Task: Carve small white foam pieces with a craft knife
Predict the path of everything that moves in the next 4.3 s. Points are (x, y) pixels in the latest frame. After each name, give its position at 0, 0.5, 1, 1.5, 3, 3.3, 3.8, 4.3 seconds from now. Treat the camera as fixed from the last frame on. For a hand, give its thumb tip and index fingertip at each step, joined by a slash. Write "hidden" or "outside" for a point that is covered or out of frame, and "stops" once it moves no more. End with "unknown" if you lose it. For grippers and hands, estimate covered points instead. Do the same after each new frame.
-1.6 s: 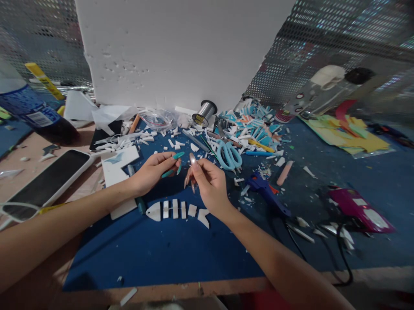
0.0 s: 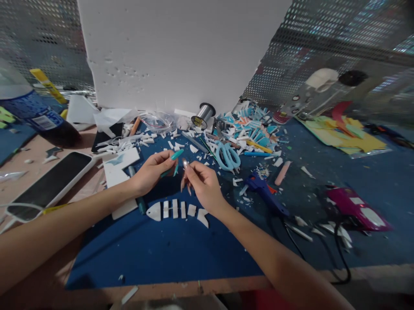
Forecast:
thin silver wire piece: (182, 164) (181, 165) (185, 162) (179, 153) (185, 160) (185, 161) stops
left hand: (180, 157)/(172, 168) (177, 160)/(176, 169) (173, 158)/(167, 166) (160, 140)/(155, 153) (169, 161)/(165, 157) (165, 161)/(168, 162) (178, 154)/(171, 166) (178, 157)/(170, 169)
right hand: (184, 164)/(188, 182) (183, 164)/(186, 180) (193, 160)/(186, 177) (188, 158)/(190, 173) (192, 157)/(192, 172) (192, 157)/(192, 172) (193, 161)/(194, 178) (192, 163)/(194, 181)

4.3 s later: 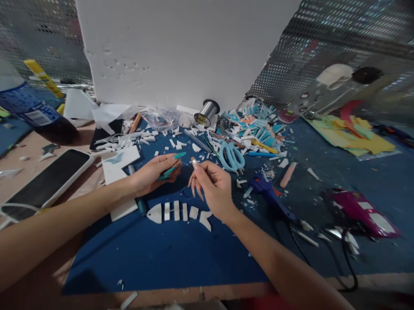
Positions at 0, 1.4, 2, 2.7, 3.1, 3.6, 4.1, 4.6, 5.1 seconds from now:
left hand: (180, 157)/(172, 170) (180, 159)/(171, 172) (175, 154)/(168, 170) (182, 159)/(175, 171) (179, 157)/(174, 170) (177, 156)/(171, 168) (177, 155)/(172, 167) (174, 153)/(171, 163) (172, 151)/(171, 162)
right hand: (196, 164)/(197, 184) (195, 166)/(196, 185) (187, 164)/(194, 183) (191, 162)/(190, 177) (196, 161)/(196, 176) (193, 165)/(192, 179) (193, 165)/(192, 179) (190, 165)/(189, 179) (190, 161)/(188, 176)

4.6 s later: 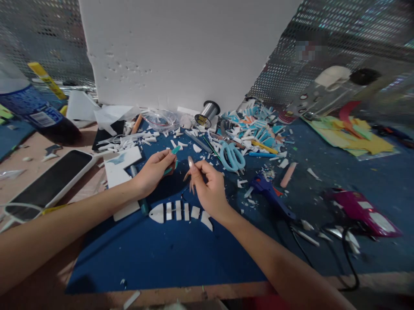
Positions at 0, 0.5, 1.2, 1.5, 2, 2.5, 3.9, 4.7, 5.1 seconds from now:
left hand: (175, 153)/(172, 164) (173, 152)/(172, 162) (178, 156)/(171, 172) (177, 154)/(171, 170) (177, 156)/(170, 170) (177, 155)/(170, 170) (179, 150)/(169, 163) (181, 154)/(174, 167) (177, 155)/(172, 168)
right hand: (191, 166)/(190, 179) (192, 161)/(189, 176) (198, 162)/(195, 176) (195, 165)/(191, 177) (195, 165)/(190, 178) (194, 165)/(191, 177) (186, 165)/(190, 180) (198, 160)/(197, 176) (193, 164)/(191, 177)

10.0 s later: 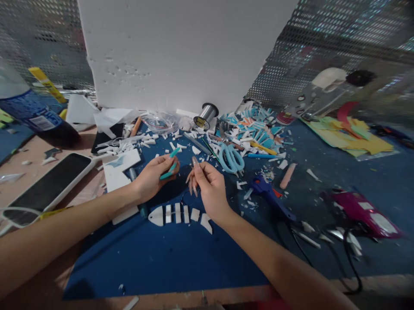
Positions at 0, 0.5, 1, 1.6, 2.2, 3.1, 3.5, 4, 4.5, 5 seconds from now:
thin silver wire piece: (186, 164) (186, 164) (184, 165) (184, 166) (183, 166) (179, 165) (184, 163) (184, 154) (187, 157) (185, 160)
left hand: (176, 155)/(171, 168) (179, 157)/(170, 175) (177, 153)/(170, 171) (177, 154)/(170, 170) (178, 155)/(171, 170) (178, 154)/(169, 170) (181, 156)/(169, 168) (172, 145)/(162, 160) (180, 154)/(169, 167) (182, 158)/(170, 169)
right hand: (194, 164)/(193, 179) (196, 163)/(195, 179) (194, 167)/(192, 181) (193, 166)/(191, 180) (190, 167)/(190, 181) (183, 168)/(186, 183) (191, 166)/(185, 178) (195, 160)/(191, 177) (197, 159)/(191, 172) (197, 167)/(192, 172)

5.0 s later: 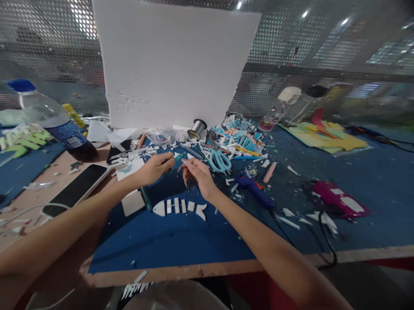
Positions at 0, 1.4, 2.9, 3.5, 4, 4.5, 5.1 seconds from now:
right hand: (187, 163)/(185, 169) (196, 154)/(193, 168) (188, 163)/(188, 178) (186, 164)/(188, 180) (183, 164)/(185, 179) (181, 164)/(180, 175) (185, 163)/(184, 174)

